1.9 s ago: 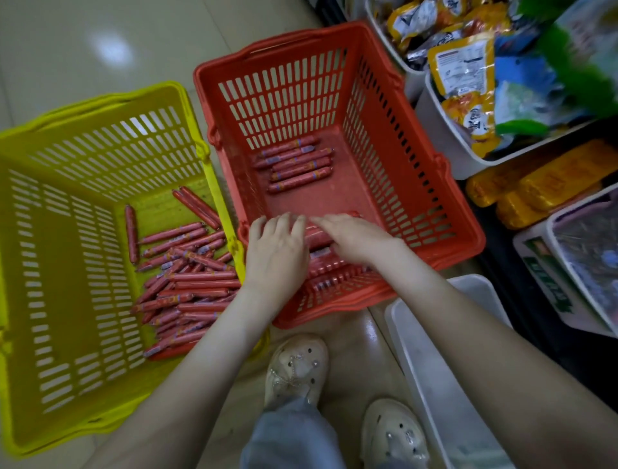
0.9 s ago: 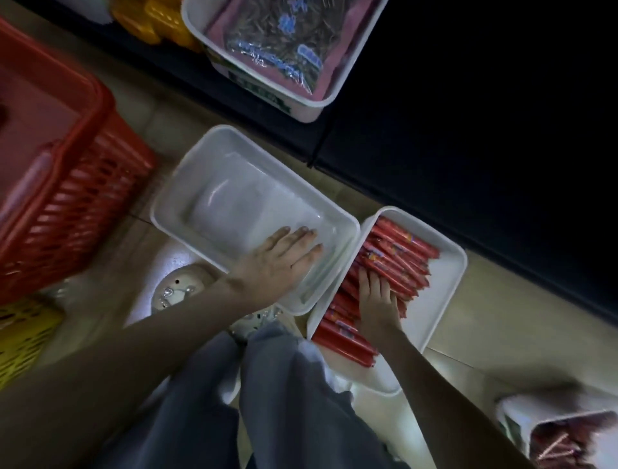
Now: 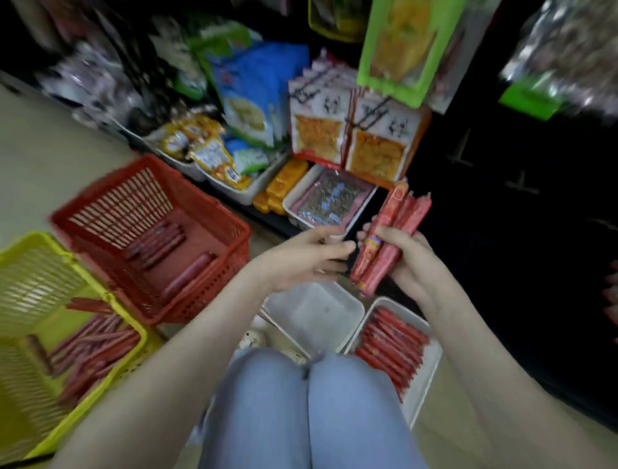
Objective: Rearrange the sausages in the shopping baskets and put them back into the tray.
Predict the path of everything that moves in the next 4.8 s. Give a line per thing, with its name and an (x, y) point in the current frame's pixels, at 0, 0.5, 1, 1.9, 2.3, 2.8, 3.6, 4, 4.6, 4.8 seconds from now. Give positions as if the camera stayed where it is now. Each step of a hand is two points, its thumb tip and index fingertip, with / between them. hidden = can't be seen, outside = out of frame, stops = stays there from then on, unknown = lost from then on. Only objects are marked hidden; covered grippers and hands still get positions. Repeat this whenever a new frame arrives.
bunch of three red sausages: (390, 237) (177, 281) (69, 297) hidden hidden hidden hidden hidden hidden hidden
bunch of red sausages: hidden hidden hidden hidden hidden (378, 323) (388, 334) (392, 315) (265, 257) (180, 278)
left hand: (354, 244)/(354, 233) (173, 326)/(183, 328) (75, 334)/(89, 334) (124, 272)/(104, 256) (204, 267)/(201, 254) (309, 304)/(317, 283) (319, 318)/(332, 297) (313, 281)/(317, 266) (284, 277)/(287, 281) (199, 292)/(223, 294)
right hand: (374, 233)/(371, 225) (138, 265)/(127, 251) (33, 306)/(30, 297) (164, 255)/(150, 245) (216, 250)/(215, 243) (362, 327)/(370, 308) (374, 347)/(389, 324) (379, 312)/(384, 312) (247, 226)/(245, 220) (142, 251)/(177, 235)

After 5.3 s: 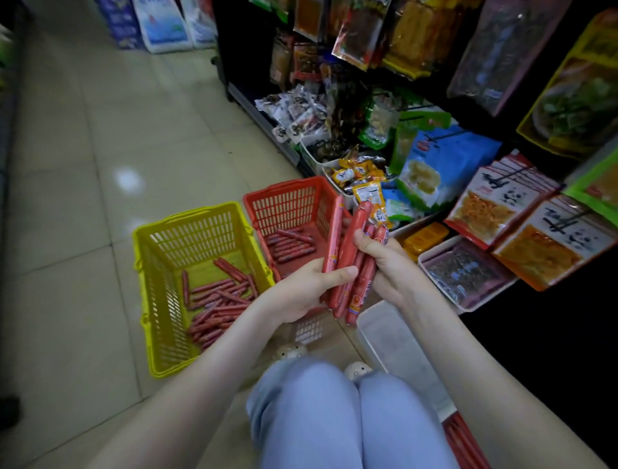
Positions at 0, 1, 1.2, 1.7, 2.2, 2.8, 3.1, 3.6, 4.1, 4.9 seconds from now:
bunch of red sausages: (353, 259) (294, 254) (293, 259) (304, 251) (173, 260) (266, 244) (278, 247) (288, 257) (283, 260) hidden
left hand: (355, 270)/(360, 268) (295, 271)/(299, 265) (294, 273)/(297, 269) (248, 262)/(255, 263) (189, 274)/(196, 271) (268, 263)/(271, 270) (265, 269)/(265, 272) (221, 318)/(217, 318) (247, 277)/(241, 263) (351, 293)/(351, 280)
right hand: (351, 231)/(340, 225) (297, 233)/(290, 230) (296, 241)/(290, 238) (296, 235)/(294, 228) (209, 292)/(207, 270) (260, 246)/(258, 246) (275, 248)/(273, 243) (283, 265)/(282, 261) (290, 269)/(284, 258) (407, 285)/(406, 269)

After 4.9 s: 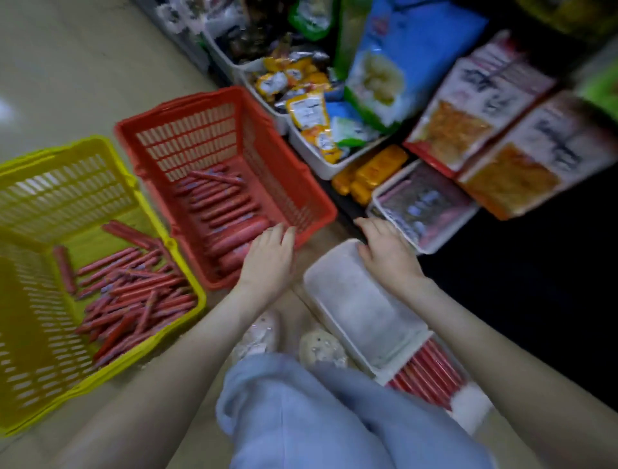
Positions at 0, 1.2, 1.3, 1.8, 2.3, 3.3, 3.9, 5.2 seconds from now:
bunch of red sausages: hidden (433, 382) (434, 384) (483, 364) outside outside outside (205, 287)
left hand: (288, 262)/(286, 242) (373, 349)/(391, 329) (373, 349)/(392, 330) (422, 312)/(431, 297) outside outside outside (235, 336)/(233, 292)
right hand: (360, 241)/(358, 218) (424, 394)/(429, 363) (428, 399)/(430, 372) (464, 366)/(487, 360) outside outside outside (217, 248)/(196, 244)

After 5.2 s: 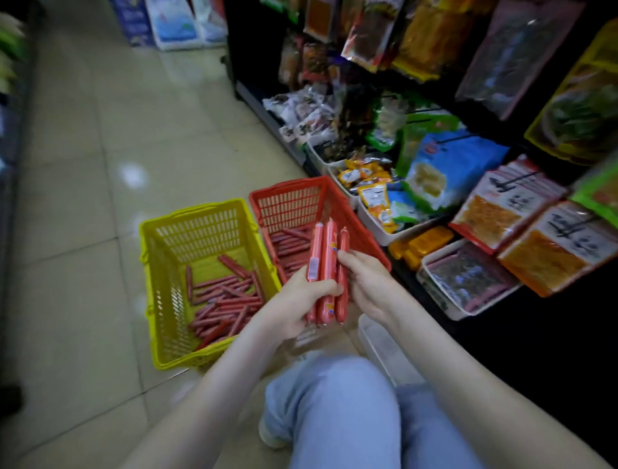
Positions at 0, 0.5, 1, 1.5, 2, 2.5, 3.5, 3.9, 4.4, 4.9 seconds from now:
bunch of red sausages: (328, 271) (212, 276) (233, 275) (261, 268) (279, 271) (290, 270) hidden hidden hidden hidden
bunch of red sausages: hidden hidden hidden hidden hidden hidden hidden (475, 444) (479, 460) (493, 437)
left hand: (344, 292)/(344, 274) (229, 284)/(231, 279) (253, 281)/(246, 269) (259, 269)/(261, 264) (270, 275)/(272, 272) (269, 272)/(271, 273) (375, 329)/(381, 315) (439, 401)/(445, 394) (422, 388)/(446, 374) (433, 360)/(447, 348)
right hand: (336, 254)/(323, 252) (257, 275)/(257, 257) (234, 269)/(228, 272) (261, 261)/(255, 261) (275, 265)/(270, 262) (282, 271)/(282, 261) (432, 330)/(433, 314) (472, 463)/(493, 441) outside/(479, 437) (492, 451)/(501, 446)

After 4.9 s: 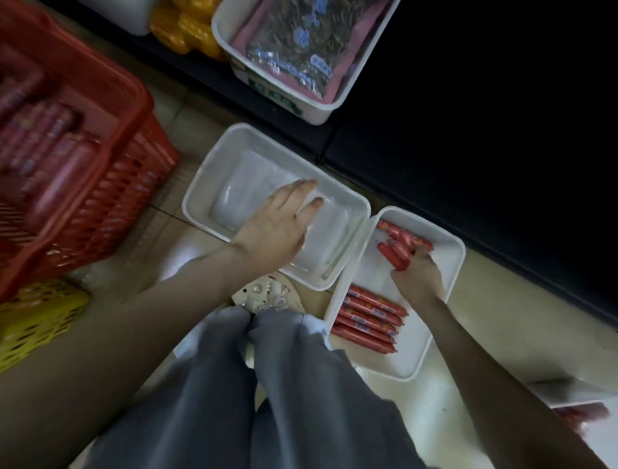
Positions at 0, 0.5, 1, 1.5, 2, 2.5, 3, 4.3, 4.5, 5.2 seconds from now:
bunch of red sausages: (400, 253) hidden hidden hidden hidden hidden hidden outside outside outside

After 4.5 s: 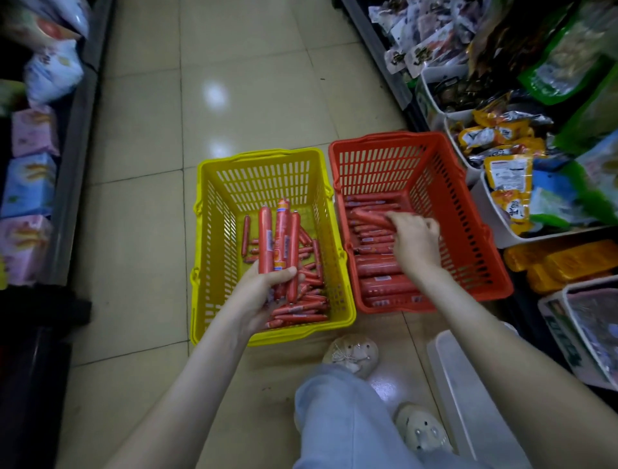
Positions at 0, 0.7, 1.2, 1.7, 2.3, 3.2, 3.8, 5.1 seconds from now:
bunch of red sausages: (279, 251) (295, 247) (255, 242) (257, 240) (267, 235) (336, 254) (388, 239) hidden
left hand: (298, 273)/(294, 257) (308, 267)/(308, 251) (275, 259)/(271, 253) (278, 266)/(273, 247) (279, 242)/(282, 256) (333, 270)/(329, 269) (369, 228)/(362, 213) unknown
right hand: (401, 236)/(388, 210) (316, 241)/(310, 240) (323, 265)/(316, 243) (301, 264)/(303, 244) (326, 238)/(321, 240) (325, 258)/(322, 249) (399, 237)/(403, 214) unknown

